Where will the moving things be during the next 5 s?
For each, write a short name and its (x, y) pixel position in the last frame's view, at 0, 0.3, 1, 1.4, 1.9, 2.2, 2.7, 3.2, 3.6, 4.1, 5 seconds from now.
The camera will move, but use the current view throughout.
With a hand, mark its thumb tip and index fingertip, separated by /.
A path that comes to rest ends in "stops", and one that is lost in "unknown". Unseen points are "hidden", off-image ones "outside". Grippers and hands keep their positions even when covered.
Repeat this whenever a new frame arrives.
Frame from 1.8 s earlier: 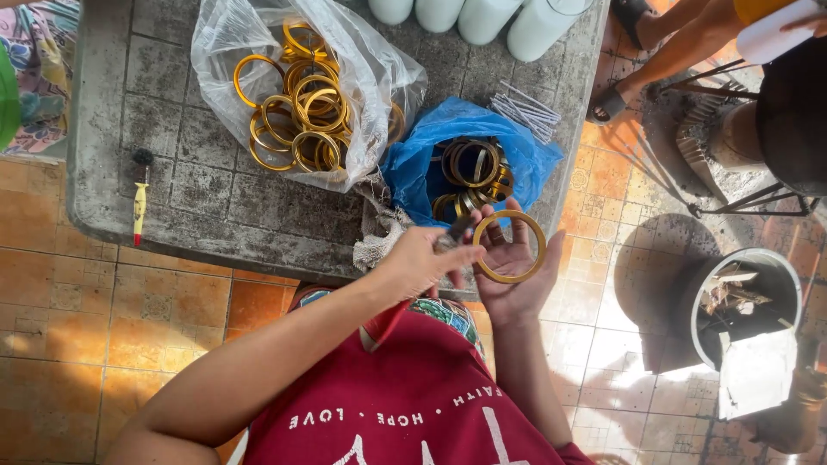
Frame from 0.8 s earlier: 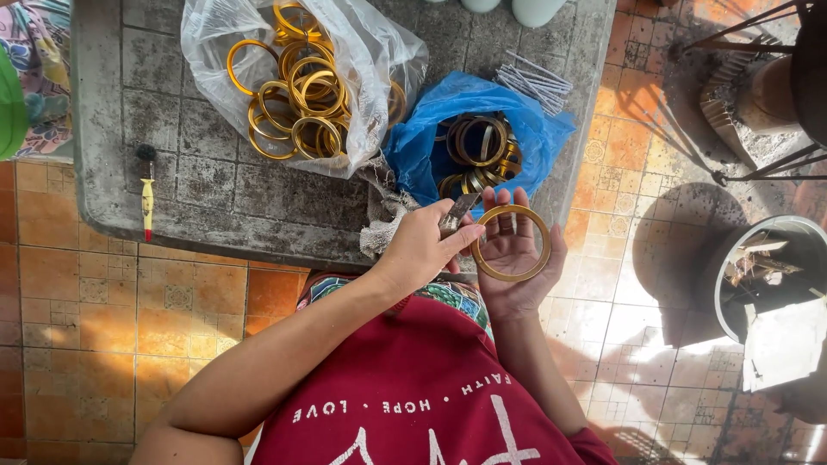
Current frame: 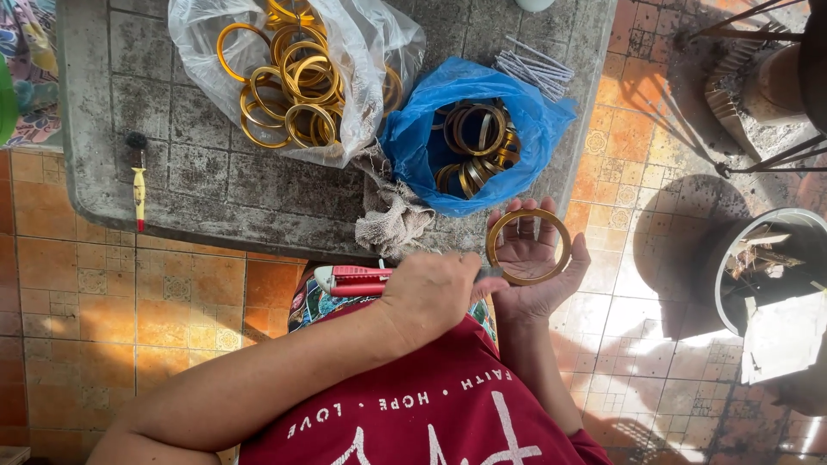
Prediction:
gold ring: (529, 247) (530, 251) (525, 245) (521, 240) (521, 239) (520, 235) (518, 237) (517, 236) (522, 239) (509, 255) (498, 255)
red and yellow utility knife: (394, 279) (392, 278) (389, 282) (389, 282) (385, 274) (387, 279) (384, 276) (381, 269) (384, 268) (384, 283) (367, 275)
left hand: (503, 282)/(462, 278) (501, 273)/(460, 278) (492, 255)/(451, 277) (488, 264)/(448, 281) (485, 249)/(445, 268) (485, 257)/(445, 277) (483, 247)/(443, 269) (479, 236)/(440, 262) (484, 234)/(447, 268) (484, 257)/(446, 275) (467, 231)/(431, 249)
right hand: (582, 239)/(548, 203) (585, 242)/(549, 207) (583, 238)/(542, 201) (578, 232)/(537, 196) (581, 228)/(535, 195) (579, 227)/(533, 192) (575, 227)/(531, 194) (582, 227)/(531, 191) (587, 230)/(534, 194) (582, 272)/(510, 212) (581, 285)/(490, 216)

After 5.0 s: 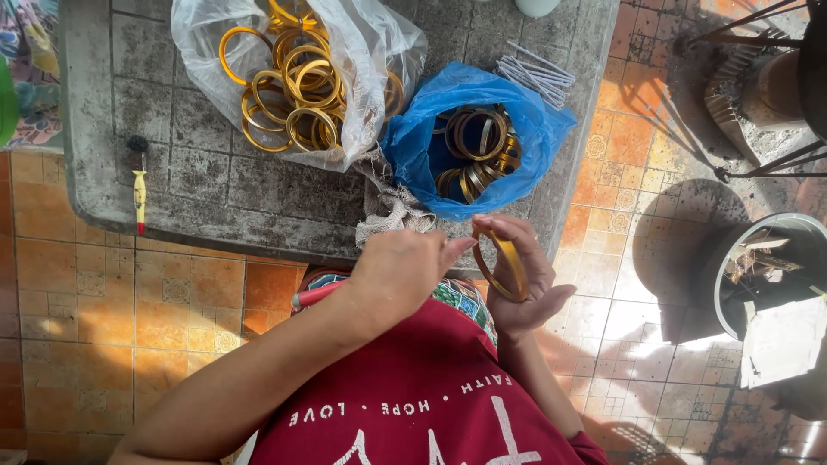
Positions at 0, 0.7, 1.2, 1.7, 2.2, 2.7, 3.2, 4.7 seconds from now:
gold ring: (500, 262) (510, 242) (489, 241) (509, 227) (494, 241) (478, 262) (478, 270) (450, 275)
red and yellow utility knife: (368, 280) (383, 280) (393, 280) (378, 269) (364, 260) (357, 190) (350, 201) (373, 152)
left hand: (469, 237)/(432, 255) (477, 258)/(451, 296) (465, 236)/(448, 254) (465, 239)/(448, 244) (440, 235)/(436, 243) (443, 209)/(442, 218) (443, 242)/(440, 237) (450, 216)/(445, 209)
right hand: (583, 293)/(493, 223) (584, 238)/(523, 198) (543, 216)/(481, 195) (560, 211)/(507, 182) (534, 219)/(478, 202) (500, 222)/(448, 232) (494, 228)/(451, 238) (458, 214)/(410, 260)

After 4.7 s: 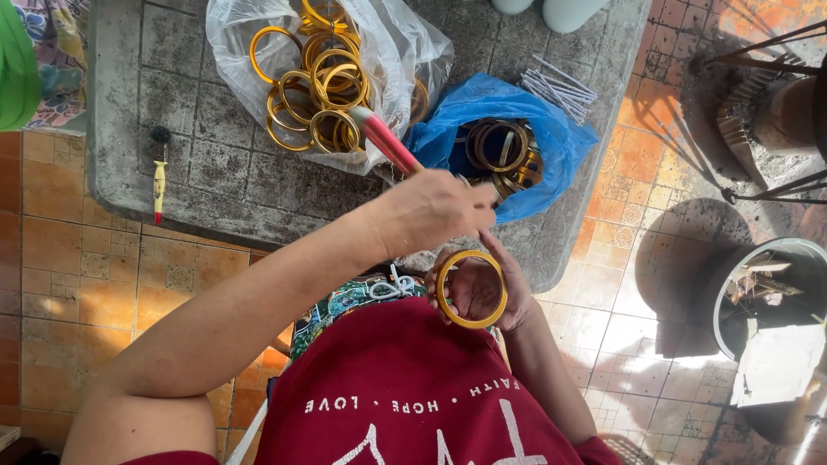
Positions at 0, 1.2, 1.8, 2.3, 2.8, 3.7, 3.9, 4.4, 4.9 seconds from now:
gold ring: (470, 288) (488, 247) (420, 271) (371, 288) (383, 243) (531, 230) (532, 240) (527, 242) (520, 244)
red and yellow utility knife: (411, 167) (403, 254) (361, 254) (385, 212) (346, 183) (305, 224) stops
gray cleaning rag: (416, 261) (416, 261) (416, 261) (416, 261) (416, 261) (485, 157) (472, 188) (517, 239) (435, 233)
left hand: (476, 230)/(472, 224) (496, 225)/(496, 224) (459, 221)/(445, 224) (408, 195)/(405, 202) (371, 168)/(369, 172) (518, 196)/(534, 187) (506, 177)/(527, 151) (561, 264)/(575, 250) (498, 241)/(506, 218)
right hand: (483, 228)/(433, 271) (515, 213)/(474, 208) (530, 211)/(469, 205) (449, 219)/(424, 226) (391, 237)/(382, 244) (559, 242)/(531, 247) (560, 259)/(534, 261) (593, 237)/(572, 237) (576, 246)/(548, 255)

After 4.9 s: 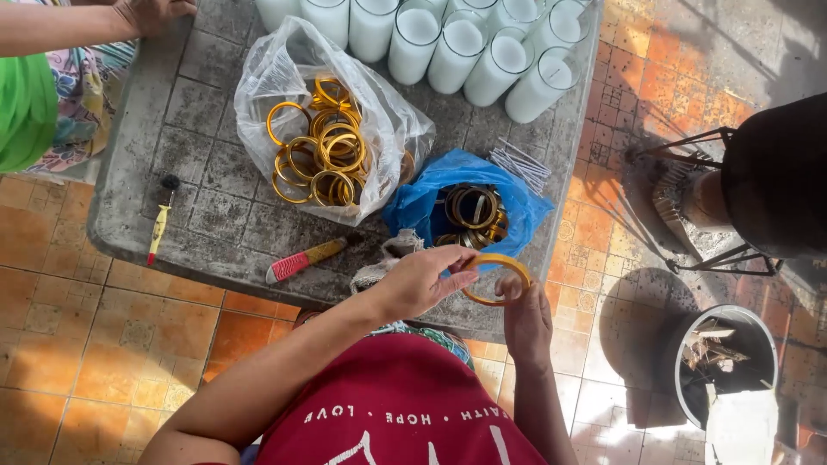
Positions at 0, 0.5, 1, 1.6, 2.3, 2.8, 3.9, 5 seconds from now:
gold ring: (495, 279) (473, 257) (452, 285) (509, 273) (543, 289) (523, 287) (496, 282) (484, 276)
red and yellow utility knife: (311, 256) (311, 256) (311, 256) (323, 245) (405, 301) (500, 258) (454, 256) (386, 295)
left hand: (477, 275)/(482, 259) (467, 299)/(461, 290) (431, 285)/(441, 255) (323, 257)/(332, 239) (516, 286)/(520, 276) (520, 297)/(516, 287) (452, 263)/(463, 263) (473, 290)/(464, 295)
right hand: (540, 286)/(517, 294) (458, 275)/(485, 229) (469, 301)/(427, 267) (495, 283)/(500, 235) (522, 283)/(523, 248) (498, 296)/(509, 249) (478, 284)/(486, 247) (469, 281)/(478, 243)

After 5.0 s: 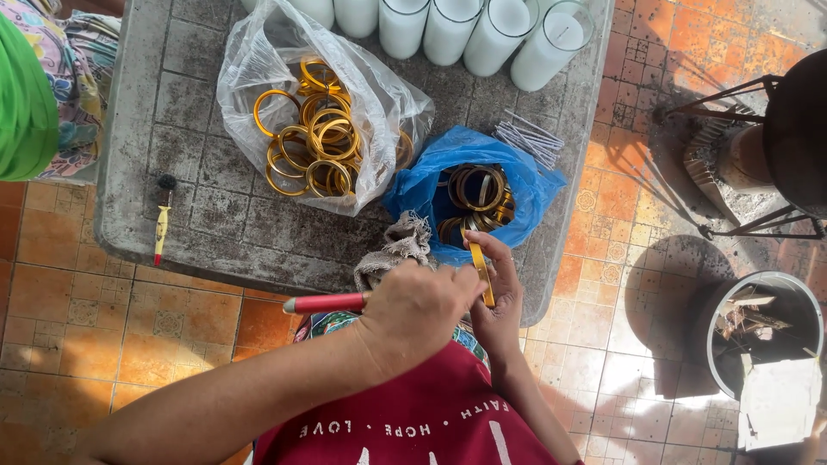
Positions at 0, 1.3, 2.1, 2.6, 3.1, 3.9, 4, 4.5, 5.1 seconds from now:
gold ring: (479, 273) (479, 277) (475, 286) (475, 288) (472, 284) (485, 262) (487, 260) (477, 280) (468, 285)
red and yellow utility knife: (368, 301) (364, 308) (358, 312) (361, 321) (359, 310) (313, 215) stops
gray cleaning rag: (394, 251) (394, 251) (394, 251) (394, 251) (394, 251) (402, 258) (414, 235) (452, 227) (414, 225)
left hand: (468, 288)/(458, 294) (465, 294)/(450, 305) (461, 293)/(442, 299) (467, 305)/(446, 313) (454, 292)/(440, 299) (402, 273)/(399, 257) (429, 247)/(411, 233) (470, 253)/(465, 239) (424, 222)/(407, 207)
right hand: (466, 275)/(474, 234) (461, 280)/(472, 240) (460, 293)/(469, 251) (456, 294)/(465, 255) (453, 291)/(461, 251) (468, 276)/(483, 226) (472, 276)/(485, 228) (458, 281)/(459, 255) (446, 300)/(452, 254)

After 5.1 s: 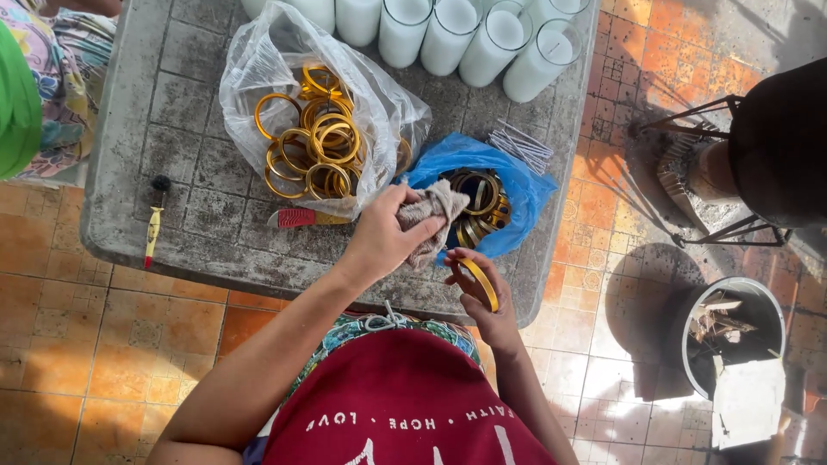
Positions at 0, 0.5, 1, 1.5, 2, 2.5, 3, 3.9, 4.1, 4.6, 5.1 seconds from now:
gold ring: (474, 282) (488, 257) (502, 274) (493, 282) (460, 278) (432, 274) (325, 78) stops
gray cleaning rag: (432, 220) (452, 227) (451, 228) (417, 203) (484, 260) (396, 253) (404, 256) (437, 231) (471, 230) (452, 251) (436, 259)
gold ring: hidden hidden hidden hidden hidden hidden hidden (477, 235) (479, 240) (486, 257) (477, 256)
left hand: (437, 218)/(419, 204) (460, 252)/(443, 240) (484, 257)/(487, 219) (430, 200)/(427, 190) (469, 315)/(481, 297) (412, 267)/(416, 251) (401, 278)/(396, 261) (446, 240)/(444, 233) (486, 264)/(486, 245) (457, 253)/(460, 221) (449, 296)/(446, 249)
right hand: (455, 296)/(460, 251) (539, 270)/(507, 223) (481, 285)/(491, 247) (539, 270)/(498, 240) (521, 258)/(500, 244) (478, 248)/(446, 234) (442, 208)/(449, 194) (509, 238)/(501, 244) (492, 271)/(485, 278) (516, 258)/(500, 267) (510, 246)/(497, 244)

